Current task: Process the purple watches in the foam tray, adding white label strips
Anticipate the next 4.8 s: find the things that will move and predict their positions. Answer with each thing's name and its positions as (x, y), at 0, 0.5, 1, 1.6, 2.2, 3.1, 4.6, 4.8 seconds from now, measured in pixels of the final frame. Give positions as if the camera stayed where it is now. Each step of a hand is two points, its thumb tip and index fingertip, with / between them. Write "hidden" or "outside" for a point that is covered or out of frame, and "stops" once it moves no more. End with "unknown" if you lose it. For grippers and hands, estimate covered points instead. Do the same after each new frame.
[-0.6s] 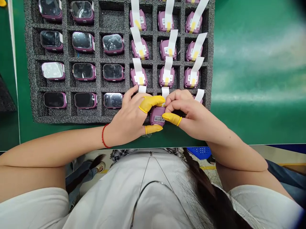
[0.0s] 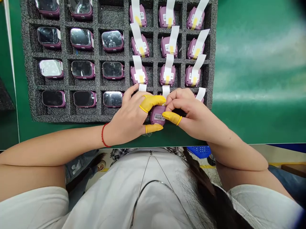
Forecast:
purple watch: (158, 115) (158, 115) (159, 114) outside (108, 11) stops
purple watch: (112, 40) (112, 40) (112, 40) (112, 40) (112, 44) (159, 115) stops
left hand: (164, 125)/(164, 103) (161, 133)/(164, 99) (157, 122)/(164, 102) outside (109, 42)/(113, 34) (158, 116)/(167, 115) (160, 125)/(162, 109) (159, 125)/(165, 102)
right hand: (165, 113)/(169, 119) (160, 113)/(165, 107) (166, 102)/(167, 107) (183, 89)/(179, 88) (179, 93)/(175, 92) (167, 113)/(168, 117) stops

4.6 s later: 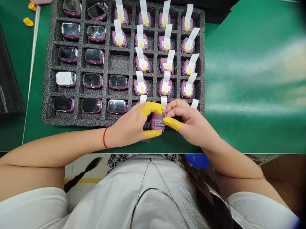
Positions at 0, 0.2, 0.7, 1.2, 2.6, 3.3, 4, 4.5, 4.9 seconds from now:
purple watch: (158, 122) (158, 122) (158, 122) (158, 122) (119, 61) stops
purple watch: (118, 82) (118, 82) (118, 82) (118, 82) (116, 82) (158, 120) (157, 121) (157, 120) (156, 122)
left hand: (158, 131)/(160, 116) (158, 131)/(163, 110) (159, 130)/(164, 111) (156, 138)/(166, 111) (118, 88)/(120, 79) (160, 125)/(160, 116) (156, 123)/(158, 124) (157, 128)/(157, 130) (159, 130)/(160, 112)
right hand: (163, 120)/(167, 124) (163, 120)/(166, 125) (163, 120)/(166, 125) (163, 118)/(164, 116) (175, 106)/(171, 107) (161, 120)/(168, 121) (162, 124)/(159, 124) (175, 121)/(179, 123) (162, 121)/(165, 125)

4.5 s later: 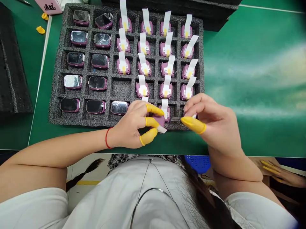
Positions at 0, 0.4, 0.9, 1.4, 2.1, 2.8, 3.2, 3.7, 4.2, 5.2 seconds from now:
purple watch: (158, 121) (157, 123) (157, 124) (157, 123) (157, 129) (156, 126) (120, 88) stops
purple watch: (120, 108) (120, 108) (120, 108) (120, 108) (120, 108) (120, 108) (120, 108) (122, 109) (153, 120) (157, 126)
left hand: (158, 128)/(158, 130) (160, 131)/(161, 113) (160, 132)/(162, 113) (162, 131)/(162, 114) (148, 131)/(160, 116) (161, 136)/(158, 125) (119, 78)/(119, 81) (120, 114)/(122, 105) (150, 121)/(155, 112) (155, 124)/(157, 125)
right hand: (175, 122)/(179, 124) (162, 122)/(166, 126) (162, 122)/(163, 126) (162, 122)/(164, 126) (154, 121)/(162, 122) (162, 116)/(167, 117) (172, 106)/(174, 110) (170, 108)/(171, 112) (159, 122)/(159, 116) (160, 127)/(156, 125)

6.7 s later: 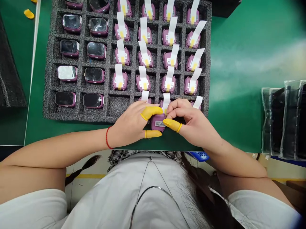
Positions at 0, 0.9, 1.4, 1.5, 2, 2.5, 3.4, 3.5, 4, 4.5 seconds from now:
purple watch: (158, 122) (159, 123) (158, 123) (159, 123) (158, 124) (154, 121) (117, 106) stops
purple watch: (93, 101) (93, 101) (93, 101) (93, 101) (93, 101) (93, 101) (86, 101) (88, 99) (159, 123) (157, 120)
left hand: (161, 133)/(161, 113) (162, 135)/(163, 114) (162, 135)/(163, 114) (162, 135)/(164, 113) (149, 132)/(167, 112) (152, 122)/(159, 112) (86, 99)/(97, 92) (95, 100)/(102, 90) (158, 123)/(166, 118) (157, 122)/(160, 122)
right hand: (165, 121)/(167, 126) (164, 121)/(165, 126) (165, 118)/(168, 123) (164, 116)/(168, 118) (156, 116)/(165, 117) (174, 104)/(175, 110) (172, 108)/(171, 112) (171, 111)/(170, 114) (167, 119)/(170, 123) (162, 129)/(161, 127)

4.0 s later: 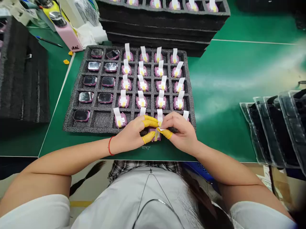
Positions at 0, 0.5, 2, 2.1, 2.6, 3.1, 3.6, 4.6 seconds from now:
purple watch: (154, 132) (152, 129) (154, 130) (154, 132) (153, 131) (153, 132) (153, 131) (145, 130)
left hand: (154, 132)/(160, 128) (153, 132)/(155, 132) (155, 144)/(156, 138) (156, 141)/(156, 134) (157, 139)/(158, 121) (157, 139)/(158, 121) (157, 139)/(158, 121) (147, 133)/(147, 126)
right hand: (160, 128)/(162, 131) (156, 137)/(155, 135) (163, 122)/(167, 126) (163, 122)/(167, 126) (158, 130)/(159, 134) (157, 130)/(159, 135) (157, 130)/(159, 133) (165, 117)/(167, 123)

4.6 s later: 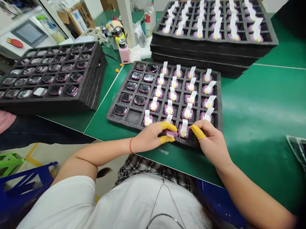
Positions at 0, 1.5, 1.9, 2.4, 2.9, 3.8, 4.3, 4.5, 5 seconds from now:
purple watch: (171, 134) (132, 114) stops
purple watch: (140, 101) (179, 133) (179, 138) stops
left hand: (173, 136)/(173, 131) (179, 135)/(182, 130) (180, 139)/(184, 136) (178, 139)/(180, 136) (177, 138)/(179, 138) (178, 137)/(179, 139) (178, 137)/(179, 138) (177, 139)/(180, 138) (175, 143)/(182, 144)
right hand: (192, 127)/(192, 133) (184, 132)/(185, 131) (185, 137)/(185, 140) (182, 142)/(184, 142) (184, 139)/(183, 142) (185, 139)/(180, 140) (186, 141)/(183, 144) (191, 136)/(194, 139) (189, 132)/(191, 137)

